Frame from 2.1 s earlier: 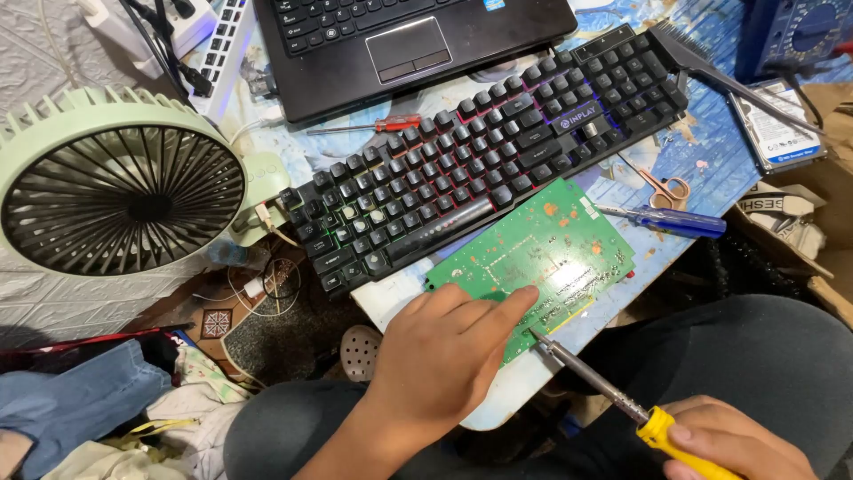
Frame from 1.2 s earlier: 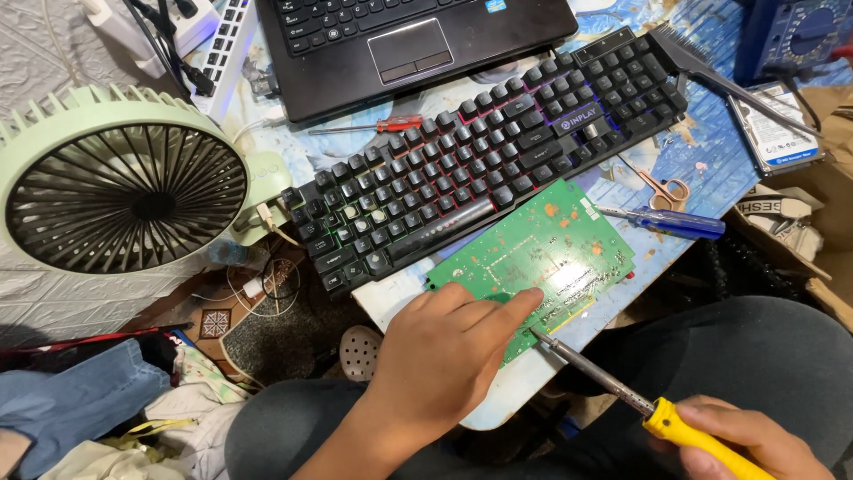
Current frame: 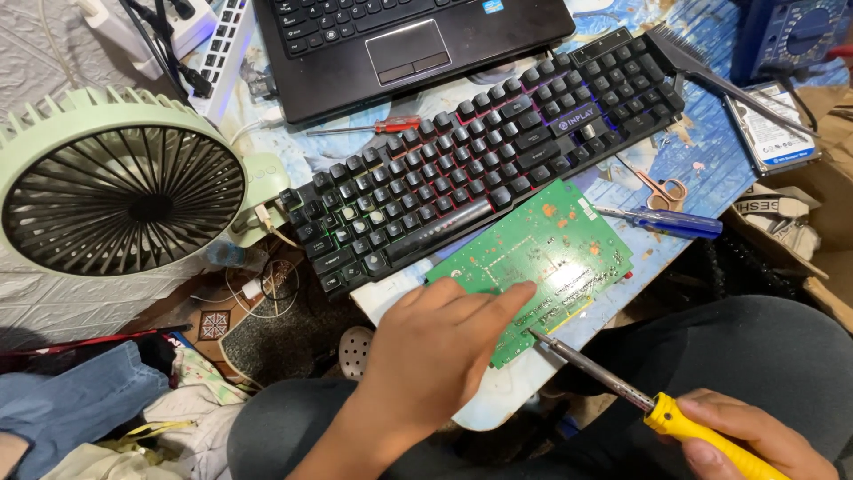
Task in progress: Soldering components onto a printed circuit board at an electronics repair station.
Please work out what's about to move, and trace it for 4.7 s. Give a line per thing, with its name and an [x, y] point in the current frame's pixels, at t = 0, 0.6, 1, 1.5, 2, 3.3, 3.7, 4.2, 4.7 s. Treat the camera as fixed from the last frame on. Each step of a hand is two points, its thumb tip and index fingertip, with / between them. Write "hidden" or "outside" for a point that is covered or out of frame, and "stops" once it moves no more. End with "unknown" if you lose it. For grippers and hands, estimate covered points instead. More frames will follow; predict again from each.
left hand: [491, 328]/[530, 289] [493, 307]/[534, 283] [480, 316]/[535, 291] [470, 322]/[544, 293] [467, 325]/[541, 295] [490, 315]/[542, 297] [478, 317]/[541, 297] [481, 317]/[541, 295] [486, 314]/[542, 298]
right hand: [682, 437]/[673, 400] [686, 451]/[676, 396] [689, 449]/[676, 401] [694, 451]/[681, 410] [692, 446]/[678, 408] [681, 455]/[672, 412] [680, 453]/[671, 412] [692, 447]/[678, 411] [686, 443]/[676, 409]

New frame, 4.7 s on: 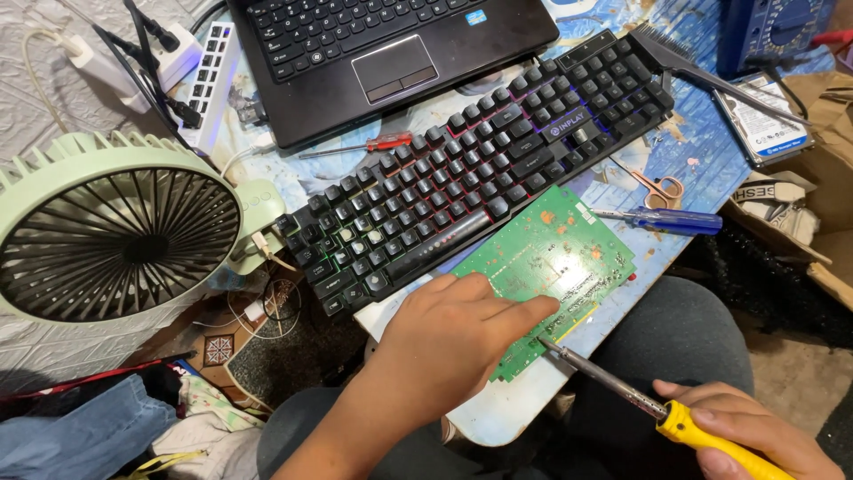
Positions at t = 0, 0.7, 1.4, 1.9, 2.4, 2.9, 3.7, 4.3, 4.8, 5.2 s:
yellow-handled soldering iron: [666, 416] [666, 416] [666, 418] [664, 423] [663, 427] [653, 438] [668, 435] [659, 431] stops
right hand: [705, 445]/[691, 410] [702, 447]/[689, 407] [703, 446]/[685, 407] [697, 451]/[688, 413] [704, 462]/[685, 414] [690, 466]/[663, 427] outside/[691, 436] [688, 479]/[685, 430] [697, 477]/[676, 441] outside/[682, 430]

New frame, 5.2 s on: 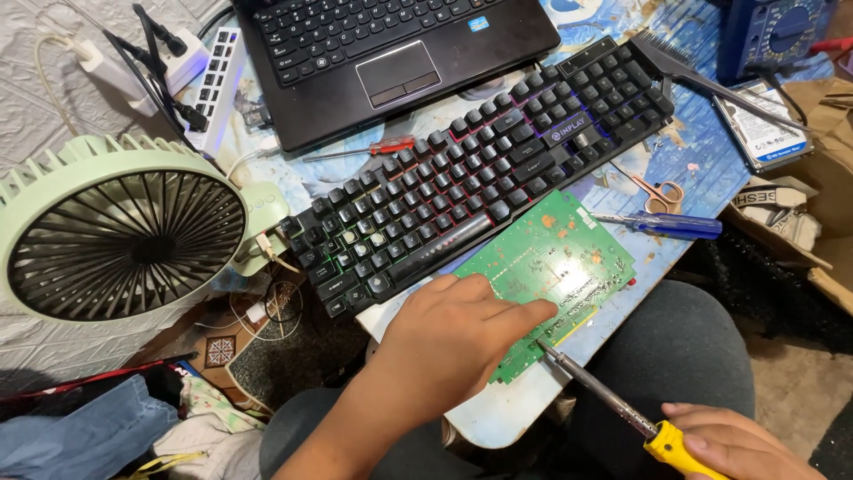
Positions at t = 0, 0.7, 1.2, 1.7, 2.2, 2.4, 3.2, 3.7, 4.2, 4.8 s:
yellow-handled soldering iron: [656, 435] [658, 433] [655, 433] [663, 426] [661, 429] [657, 431] [672, 425] [663, 423] [643, 444] [660, 429]
right hand: outside/[683, 433] [688, 479]/[688, 436] outside/[681, 439] [697, 459]/[689, 421] [699, 467]/[687, 424] [688, 477]/[689, 430] [714, 457]/[705, 420] [701, 457]/[695, 422] [672, 464]/[659, 436] [693, 468]/[687, 423]

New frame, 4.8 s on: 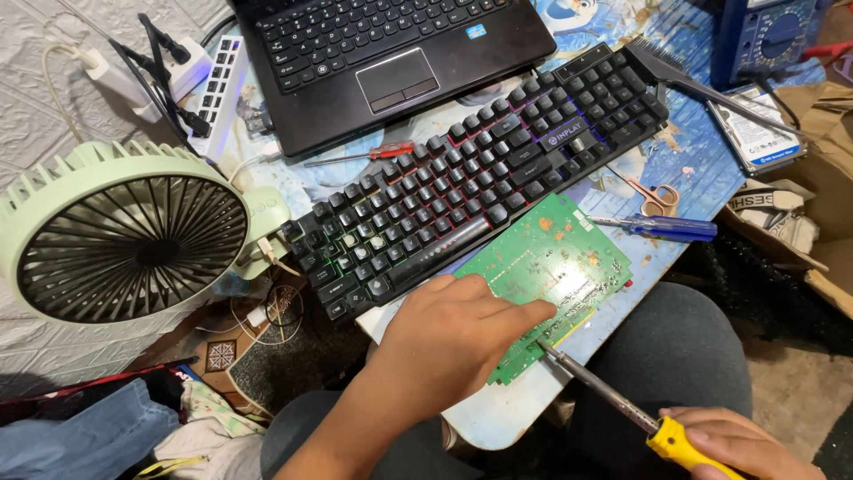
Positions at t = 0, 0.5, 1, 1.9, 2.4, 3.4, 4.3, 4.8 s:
left hand: [511, 323]/[546, 310] [509, 325]/[547, 311] [509, 324]/[546, 309] [511, 327]/[546, 314] [505, 323]/[544, 317] [491, 325]/[546, 317] [496, 336]/[532, 311] [495, 325]/[526, 318]
right hand: [691, 469]/[685, 425] [698, 463]/[689, 423] [698, 465]/[693, 426] [685, 472]/[690, 428] [701, 456]/[693, 419] outside/[676, 438] [683, 469]/[688, 426] outside/[695, 441]

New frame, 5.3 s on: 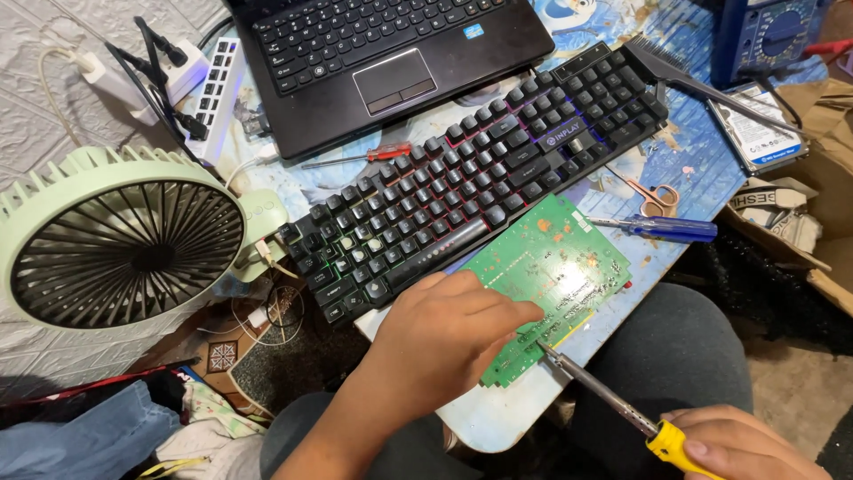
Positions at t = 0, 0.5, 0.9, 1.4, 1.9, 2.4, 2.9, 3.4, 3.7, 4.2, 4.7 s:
right hand: outside/[679, 438] [679, 479]/[682, 441] [679, 476]/[681, 438] [676, 472]/[680, 437] outside/[698, 440] [682, 469]/[686, 433] [688, 467]/[689, 423] [684, 464]/[687, 424] [682, 462]/[686, 422] [694, 472]/[691, 426] [688, 468]/[693, 425]

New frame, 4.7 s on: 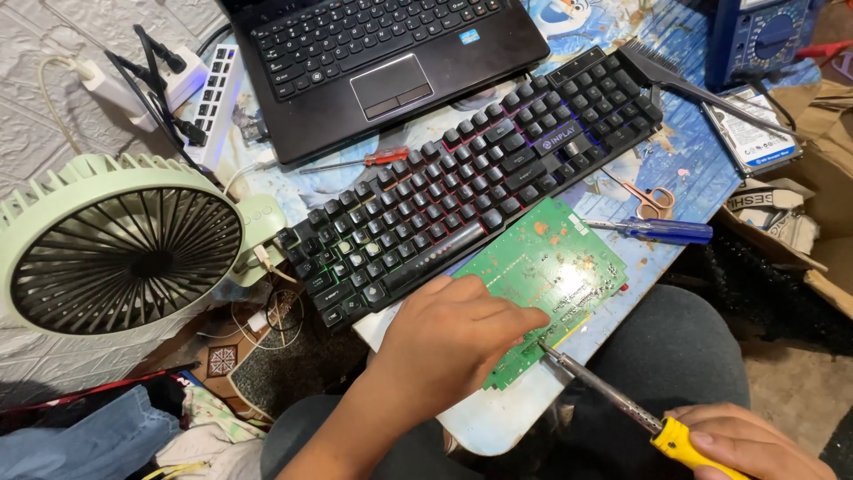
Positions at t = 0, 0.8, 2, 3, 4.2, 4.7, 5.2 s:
yellow-handled soldering iron: [662, 431] [660, 428] [659, 427] [684, 423] [649, 437] stops
left hand: [514, 327]/[537, 320] [520, 330]/[540, 322] [515, 323]/[534, 320] [492, 331]/[516, 323] [503, 334]/[529, 327] stops
right hand: [687, 469]/[691, 426] [684, 462]/[687, 424] [683, 459]/[684, 421] [724, 462]/[713, 415] outside/[663, 445] [686, 476]/[665, 445] outside/[663, 447]

